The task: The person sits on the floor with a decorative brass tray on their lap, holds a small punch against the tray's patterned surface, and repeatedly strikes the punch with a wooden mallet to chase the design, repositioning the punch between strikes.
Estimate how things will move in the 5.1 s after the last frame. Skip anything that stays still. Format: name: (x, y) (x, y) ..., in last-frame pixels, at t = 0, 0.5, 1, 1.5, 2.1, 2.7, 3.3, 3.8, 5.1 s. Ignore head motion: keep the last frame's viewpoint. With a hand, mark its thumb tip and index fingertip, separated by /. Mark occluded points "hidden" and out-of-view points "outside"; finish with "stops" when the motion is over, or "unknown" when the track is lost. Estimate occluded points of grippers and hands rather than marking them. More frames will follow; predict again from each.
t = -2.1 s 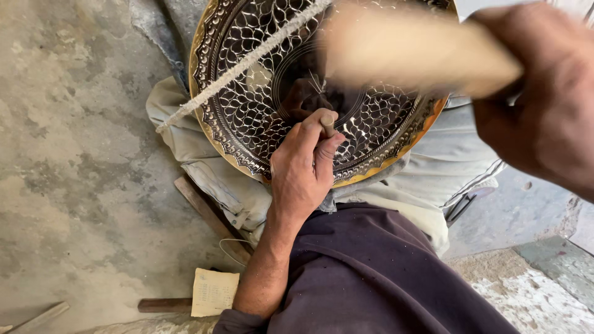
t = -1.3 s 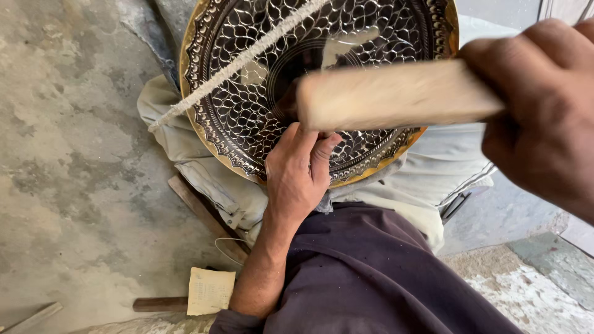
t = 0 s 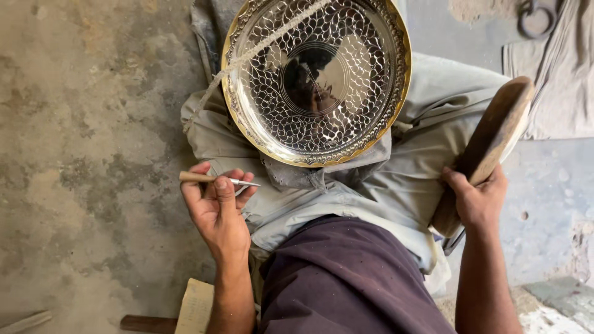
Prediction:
small punch with wooden handle: (217, 179) (247, 173) (308, 105) (323, 102) (325, 104) (326, 105) (328, 103) (328, 106) (321, 113)
flat wooden mallet stick: (483, 154) (480, 155) (488, 156) (447, 49) (350, 55) (363, 61) (377, 39) (379, 42) (379, 44)
left hand: (223, 179)/(209, 165) (261, 173)/(243, 159) (327, 115)/(314, 100) (337, 111)/(323, 94) (341, 114)/(327, 106) (338, 115)/(324, 98) (340, 116)/(328, 99) (341, 118)/(328, 100) (336, 124)/(324, 106)
right hand: (448, 169)/(462, 161) (446, 166)/(461, 156) (456, 165)/(468, 156) (434, 110)/(451, 72) (404, 69)/(391, 31) (415, 56)/(396, 26) (396, 56)/(383, 18) (395, 63)/(390, 27) (376, 76)/(389, 27)

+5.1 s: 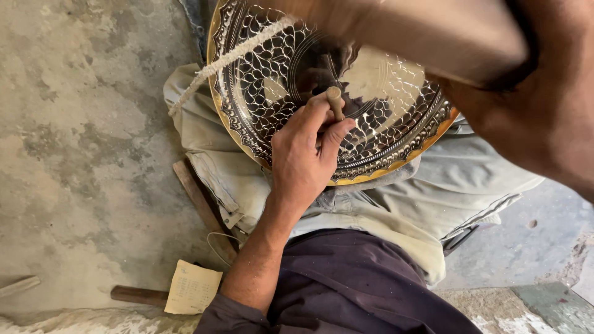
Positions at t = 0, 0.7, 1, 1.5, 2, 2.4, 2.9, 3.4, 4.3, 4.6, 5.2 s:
small punch with wooden handle: (336, 105) (338, 109) (342, 117) (342, 118) (341, 110) (343, 111) (348, 114) (206, 183) (288, 137) (330, 124) (338, 143)
flat wooden mallet stick: (436, 32) (454, 47) (397, 82) (399, 82) (384, 63) (391, 73) (406, 88) (565, 136) (556, 123) outside (432, 71)
left hand: (353, 121)/(340, 96) (352, 123)/(341, 97) (355, 122)/(343, 101) (353, 122)/(343, 101) (352, 126)/(344, 101) (352, 127)/(344, 100) (356, 129)/(349, 107) (233, 184)/(212, 171) (310, 144)/(292, 121) (348, 134)/(335, 128) (357, 149)/(342, 146)
right hand: (421, 76)/(458, 8) (442, 96)/(454, 35) (451, 93)/(451, 27) (456, 90)/(466, 34) (439, 90)/(446, 43) (445, 97)/(460, 59) (467, 126)/(478, 89) (517, 148)/(536, 144) (494, 144)/(524, 134) (520, 134)/(569, 107) (487, 91)/(443, 27)

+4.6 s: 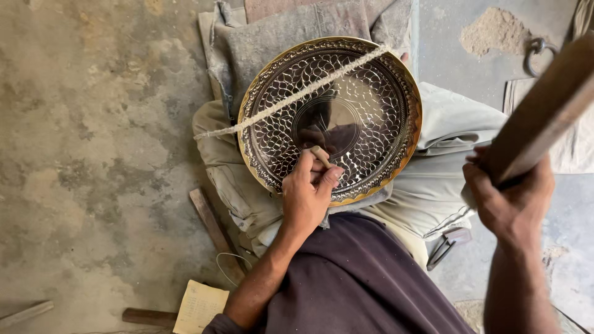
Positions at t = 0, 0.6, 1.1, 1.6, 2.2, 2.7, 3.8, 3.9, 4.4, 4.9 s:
small punch with wooden handle: (323, 159) (330, 174) (331, 176) (333, 178) (333, 181) (318, 183) (326, 183) (324, 181) (333, 174) (351, 174)
flat wooden mallet stick: (529, 121) (396, 123) (401, 120) (405, 153) (409, 160) (418, 141) (391, 148) (385, 145) (432, 133) (444, 181)
left hand: (338, 167)/(327, 162) (346, 178)/(333, 176) (345, 181)/(334, 177) (348, 183)/(336, 181) (347, 185)/(336, 183) (336, 184)/(323, 183) (340, 185)/(327, 184) (340, 185)/(327, 182) (344, 184)/(335, 169) (349, 188)/(350, 170)
right hand: (471, 165)/(504, 145) (435, 137)/(399, 95) (447, 134)/(412, 100) (450, 155)/(419, 123) (455, 156)/(421, 130) (465, 144)/(423, 113) (430, 142)/(392, 117) (433, 145)/(394, 121) (481, 133)/(444, 103) (464, 192)/(452, 155)

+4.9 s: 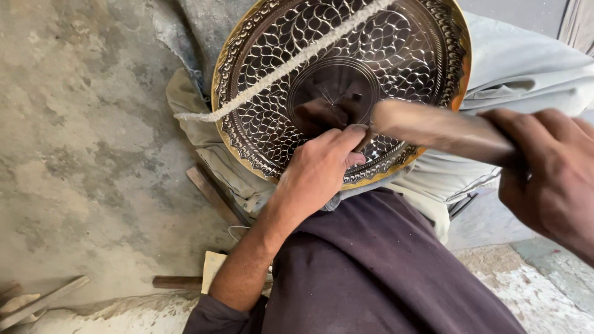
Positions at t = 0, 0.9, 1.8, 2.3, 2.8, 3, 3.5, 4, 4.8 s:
small punch with wooden handle: (363, 137) (211, 174) (334, 94) (357, 96) (349, 106) (347, 107) (340, 114) (349, 117) (366, 120)
flat wooden mallet stick: (478, 139) (524, 126) (533, 101) (531, 66) (445, 94) (478, 93) (452, 126) (474, 124) (460, 134)
left hand: (361, 154)/(362, 133) (215, 161)/(205, 159) (347, 110)/(340, 83) (350, 114)/(357, 85) (341, 119)/(353, 97) (338, 123)/(348, 100) (330, 127)/(349, 104) (327, 125)/(350, 107) (341, 134)/(361, 114)
right hand: (503, 151)/(492, 106) (485, 136)/(508, 125) (488, 125)/(523, 105) (452, 109)/(483, 74) (446, 117)/(450, 91) (443, 130)/(456, 98) (444, 138)/(452, 102) (436, 142)/(449, 118) (451, 164)/(453, 139)

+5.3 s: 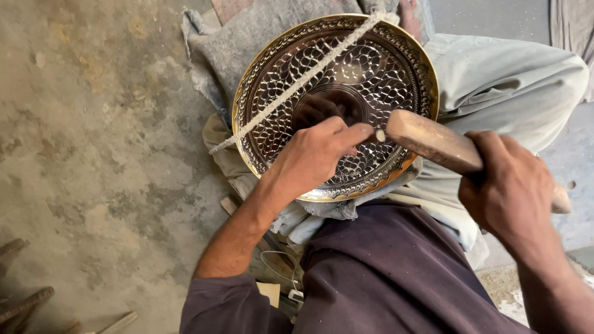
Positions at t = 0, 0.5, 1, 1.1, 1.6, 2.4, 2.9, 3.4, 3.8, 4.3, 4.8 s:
small punch with wooden handle: (375, 136) (321, 143) (323, 145) (324, 145) (328, 141) (333, 141) (334, 138) (334, 138) (334, 143) (324, 141) (326, 140)
flat wooden mallet stick: (469, 158) (453, 88) (382, 108) (386, 102) (408, 66) (402, 105) (417, 89) (422, 77) (411, 104) (423, 110) (405, 74)
left hand: (355, 147)/(369, 126) (337, 146)/(325, 142) (338, 146)/(325, 145) (338, 145)/(326, 144) (343, 144)/(330, 136) (344, 143)/(333, 135) (345, 143)/(333, 134) (344, 144)/(332, 129) (343, 144)/(332, 131) (337, 143)/(329, 131) (342, 144)/(328, 134)
right hand: (474, 173)/(475, 142) (490, 128)/(491, 58) (437, 105)/(403, 64) (447, 107)/(413, 58) (467, 99)/(425, 52) (476, 99)/(429, 66) (460, 108)/(448, 52) (444, 100)/(442, 52) (473, 96)/(447, 51) (493, 106)/(445, 74) (438, 97)/(405, 73)

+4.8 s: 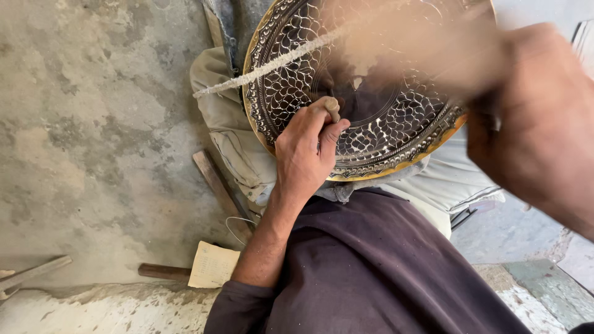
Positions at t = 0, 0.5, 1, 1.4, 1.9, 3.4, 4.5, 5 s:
small punch with wooden handle: (333, 111) (338, 111) (342, 112) (344, 111) (347, 110) hidden hidden (335, 123)
flat wooden mallet stick: (450, 56) (517, 39) (440, 72) (522, 48) (465, 80) (420, 95) (426, 101) (468, 66)
left hand: (348, 120)/(336, 106) (351, 122)/(341, 107) (350, 122)/(344, 103) (350, 122)/(344, 99) (352, 124)/(348, 96) (347, 123)/(335, 114) stops
right hand: (474, 92)/(454, 55) (500, 83)/(473, 37) (503, 95)/(493, 23) (503, 102)/(498, 38) (510, 97)/(491, 43) (500, 89)/(435, 42) (496, 98)/(447, 46) (492, 105)/(449, 68)

